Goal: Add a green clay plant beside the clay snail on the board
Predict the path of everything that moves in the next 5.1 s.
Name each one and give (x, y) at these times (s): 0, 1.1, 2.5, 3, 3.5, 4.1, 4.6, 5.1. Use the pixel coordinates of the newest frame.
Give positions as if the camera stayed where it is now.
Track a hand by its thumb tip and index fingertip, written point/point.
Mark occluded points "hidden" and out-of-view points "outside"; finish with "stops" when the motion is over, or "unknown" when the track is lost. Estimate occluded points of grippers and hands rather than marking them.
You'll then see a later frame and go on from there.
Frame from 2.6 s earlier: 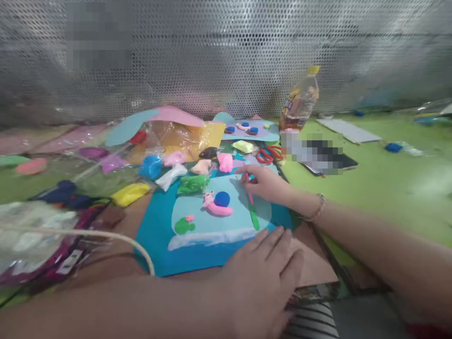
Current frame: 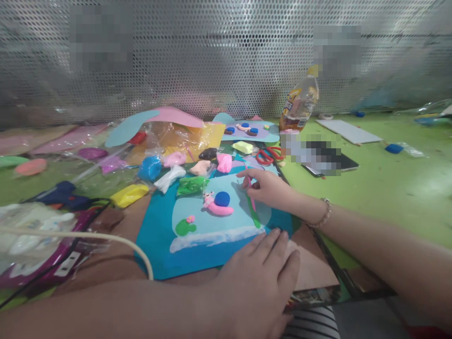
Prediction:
pink plastic clay sculpting tool: (251, 194) (252, 196) (252, 194) (256, 197) (252, 201) (254, 196) (256, 197) (254, 203)

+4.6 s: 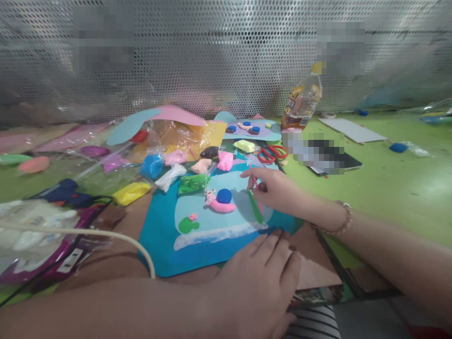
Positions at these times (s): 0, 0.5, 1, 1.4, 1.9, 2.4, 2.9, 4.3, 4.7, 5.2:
pink plastic clay sculpting tool: (258, 196) (255, 202) (256, 203) (257, 196) (257, 203) (258, 187) (255, 177) (253, 194) (259, 189) (254, 171)
left hand: (302, 319)/(300, 255) (301, 321)/(299, 254) (300, 320)/(300, 254) (301, 321)/(300, 255) (302, 322)/(301, 255) (300, 317)/(299, 253) (299, 315)/(292, 247) (303, 317)/(296, 249) (300, 315)/(293, 249) (300, 316)/(289, 246)
right hand: (256, 192)/(240, 180) (257, 196)/(239, 187) (258, 198)/(238, 188) (258, 193)/(241, 181) (256, 197)/(239, 188) (258, 185)/(244, 175) (256, 171)/(249, 167) (245, 186)/(243, 189) (249, 180)/(248, 182) (257, 161)/(252, 162)

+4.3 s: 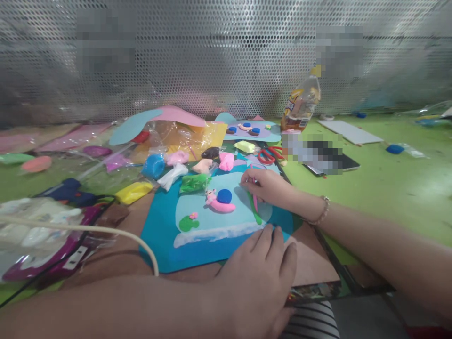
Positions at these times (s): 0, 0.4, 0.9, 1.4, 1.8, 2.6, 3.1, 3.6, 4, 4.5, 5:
pink plastic clay sculpting tool: (254, 194) (260, 189) (255, 171) (258, 174) (257, 185) (258, 186) (259, 187) (260, 186) (260, 190) (261, 188) (263, 188)
left hand: (303, 312)/(296, 247) (300, 311)/(293, 247) (300, 312)/(289, 244) (297, 312)/(290, 245) (297, 315)/(289, 245) (300, 314)/(291, 247) (296, 312)/(290, 245) (298, 313)/(290, 245) (296, 311)/(290, 244) (296, 312)/(290, 246) (310, 302)/(279, 224)
right hand: (246, 186)/(244, 189) (250, 180)/(249, 182) (258, 161)/(253, 163) (260, 169)/(248, 172) (257, 178)/(244, 181) (257, 179)/(244, 182) (256, 183)/(243, 186) (257, 181)/(245, 186) (256, 184)/(243, 190) (257, 183)/(244, 187) (259, 183)/(246, 187)

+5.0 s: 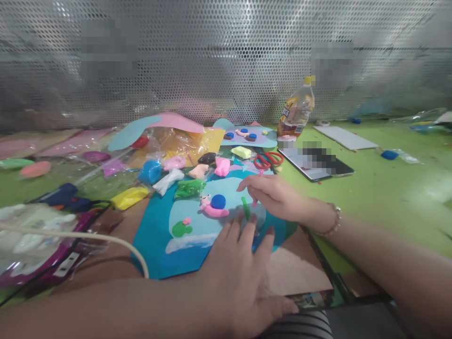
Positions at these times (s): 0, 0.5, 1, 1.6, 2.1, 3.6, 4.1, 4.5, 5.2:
left hand: (301, 312)/(272, 230) (310, 321)/(272, 234) (301, 312)/(273, 233) (294, 295)/(276, 233) (287, 292)/(272, 232) (289, 290)/(273, 231) (289, 290)/(273, 232) (292, 292)/(273, 231) (296, 295)/(276, 233)

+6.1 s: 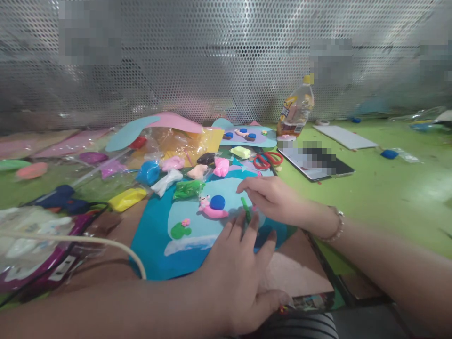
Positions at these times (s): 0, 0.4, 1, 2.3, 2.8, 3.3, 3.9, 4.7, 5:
pink plastic clay sculpting tool: (256, 196) (254, 202) (257, 200) (256, 205) stops
left hand: (293, 298)/(274, 233) (304, 320)/(281, 239) (296, 320)/(285, 243) (288, 300)/(278, 246) (287, 301)/(278, 252) (286, 295)/(275, 255) (285, 295)/(276, 253) (286, 296)/(275, 256) (285, 298)/(275, 257)
right hand: (251, 191)/(239, 194) (250, 193)/(236, 199) (252, 194)/(238, 198) (250, 202)/(234, 206) (251, 200)/(235, 205) (250, 206)/(235, 213) (251, 204)/(235, 211) (250, 201)/(234, 208) (250, 201)/(234, 206)

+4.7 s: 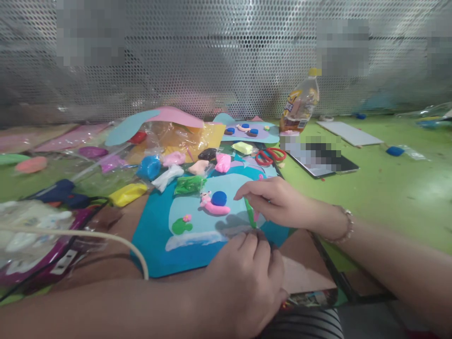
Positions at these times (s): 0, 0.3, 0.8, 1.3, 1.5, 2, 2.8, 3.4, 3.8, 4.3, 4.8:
pink plastic clay sculpting tool: (258, 202) (257, 202) (257, 198) (252, 180) (252, 181) (257, 197) stops
left hand: (288, 292)/(277, 252) (287, 294)/(277, 253) (286, 292)/(277, 252) (287, 291)/(279, 236) (287, 290)/(278, 236) (294, 303)/(289, 251) (293, 303)/(288, 249) stops
right hand: (252, 197)/(236, 204) (253, 197)/(236, 202) (254, 185)/(241, 188) (258, 176)/(244, 179) (261, 176)/(246, 177) (254, 186)/(240, 189) (252, 188)/(239, 192) (252, 186)/(240, 190) (254, 182)/(242, 186) (252, 186)/(239, 190) (252, 187)/(239, 190)

